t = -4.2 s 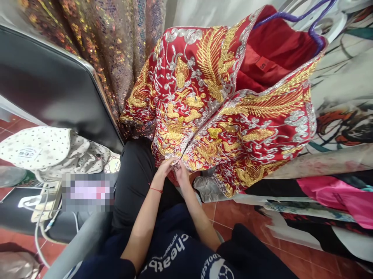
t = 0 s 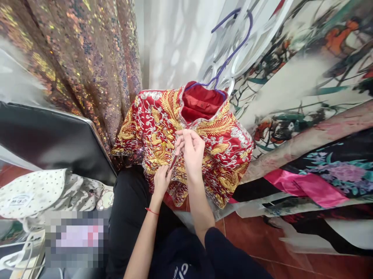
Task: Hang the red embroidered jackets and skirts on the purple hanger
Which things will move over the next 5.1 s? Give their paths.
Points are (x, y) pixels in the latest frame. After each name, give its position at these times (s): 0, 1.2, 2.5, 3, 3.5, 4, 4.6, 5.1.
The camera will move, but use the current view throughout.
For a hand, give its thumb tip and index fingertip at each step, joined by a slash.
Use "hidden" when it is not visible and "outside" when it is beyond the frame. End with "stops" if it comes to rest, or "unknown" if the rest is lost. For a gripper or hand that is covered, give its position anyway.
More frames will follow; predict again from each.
red and gold embroidered jacket: (184, 139) (188, 144) (188, 143) (189, 144) (188, 144) (187, 145) (190, 146) (187, 143)
left hand: (171, 169)/(171, 173) (155, 91)/(155, 97) (151, 102)/(146, 116) (155, 108)/(150, 121) (154, 108)/(150, 121) (156, 119)/(155, 114) (173, 157)/(168, 162) (165, 171)/(165, 174)
right hand: (183, 129)/(176, 135) (241, 132)/(237, 133) (235, 134)/(251, 130) (205, 131)/(197, 137) (201, 129)/(197, 140) (189, 150)/(186, 159) (171, 174)/(169, 178) (164, 179)/(165, 180)

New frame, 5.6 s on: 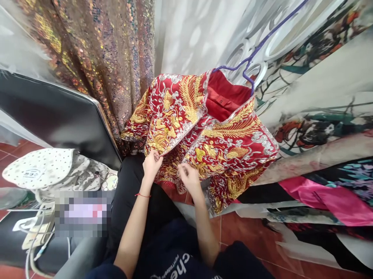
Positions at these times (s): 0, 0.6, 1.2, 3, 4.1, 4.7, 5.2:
red and gold embroidered jacket: (198, 132) (198, 129) (211, 141) hidden (208, 171) (196, 193) (189, 190)
left hand: (160, 158)/(158, 157) (172, 122)/(153, 105) (136, 67)/(138, 68) (249, 101)/(258, 97) (175, 170)/(170, 177) (151, 212)/(142, 222) (142, 171)/(146, 170)
right hand: (178, 166)/(176, 171) (226, 103)/(230, 110) (227, 104)/(229, 111) unknown

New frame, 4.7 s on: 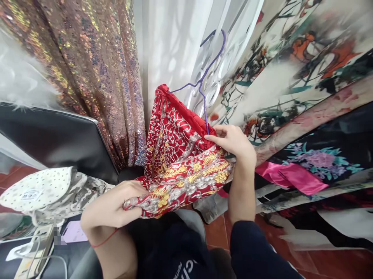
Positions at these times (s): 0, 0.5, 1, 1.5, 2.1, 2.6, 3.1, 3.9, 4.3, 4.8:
red and gold embroidered jacket: (184, 184) (178, 192) (147, 232) (143, 231) outside outside hidden (179, 149) (139, 128) (62, 130)
left hand: (147, 202)/(141, 213) (139, 174)/(142, 173) (116, 183)/(119, 178) (100, 188)/(107, 179) (123, 213)/(130, 199) (97, 209)/(106, 210) unknown
right hand: (205, 135)/(213, 139) (222, 174)/(230, 177) (179, 266)/(191, 243) (176, 231)/(173, 225) unknown

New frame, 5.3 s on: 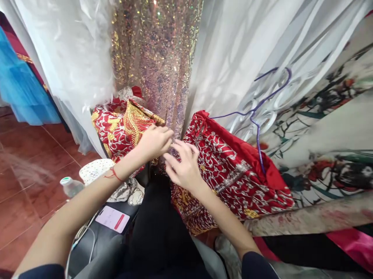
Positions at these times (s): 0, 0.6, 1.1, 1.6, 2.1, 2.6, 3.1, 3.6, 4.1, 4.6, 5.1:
red and gold embroidered jacket: (125, 128) (141, 123) stops
red embroidered skirt: (224, 177) (220, 172) (232, 163) (232, 163) (230, 162) (229, 162) (232, 163) (231, 164) (231, 167) (231, 169) (234, 167)
left hand: (171, 139)/(172, 139) (204, 114)/(198, 127) (207, 133)/(200, 142) (207, 136)/(201, 143) (209, 143)/(202, 144) (207, 142)/(203, 143) (208, 142)/(204, 145) (207, 143)/(204, 145) (207, 143)/(205, 143) (206, 144)/(205, 142) (206, 146)/(204, 142)
right hand: (168, 161)/(162, 154) (220, 149)/(222, 144) (196, 162)/(200, 160) (200, 162)/(198, 164) (196, 155)/(194, 158) (203, 157)/(197, 164) (222, 164)/(210, 162) (219, 171)/(208, 179) (202, 174)/(200, 181) (199, 179)/(198, 184) (207, 163)/(208, 163)

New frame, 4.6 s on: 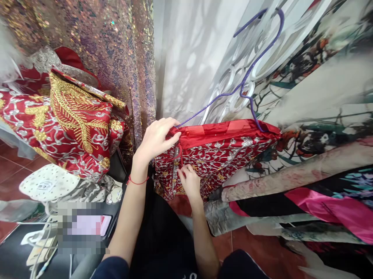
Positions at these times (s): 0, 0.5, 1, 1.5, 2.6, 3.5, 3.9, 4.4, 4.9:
left hand: (180, 132)/(179, 129) (180, 135)/(178, 129) (180, 133)/(178, 131) (181, 135)/(179, 131) (179, 137)/(178, 133) (185, 124)/(178, 133) (189, 124)/(177, 134) stops
right hand: (178, 168)/(178, 173) (184, 153)/(185, 152) (180, 143)/(184, 143) (187, 140)/(186, 141) (269, 189)/(251, 195) (176, 140)/(178, 142) (174, 140)/(175, 147) (175, 144)/(175, 155) (171, 161)/(171, 169)

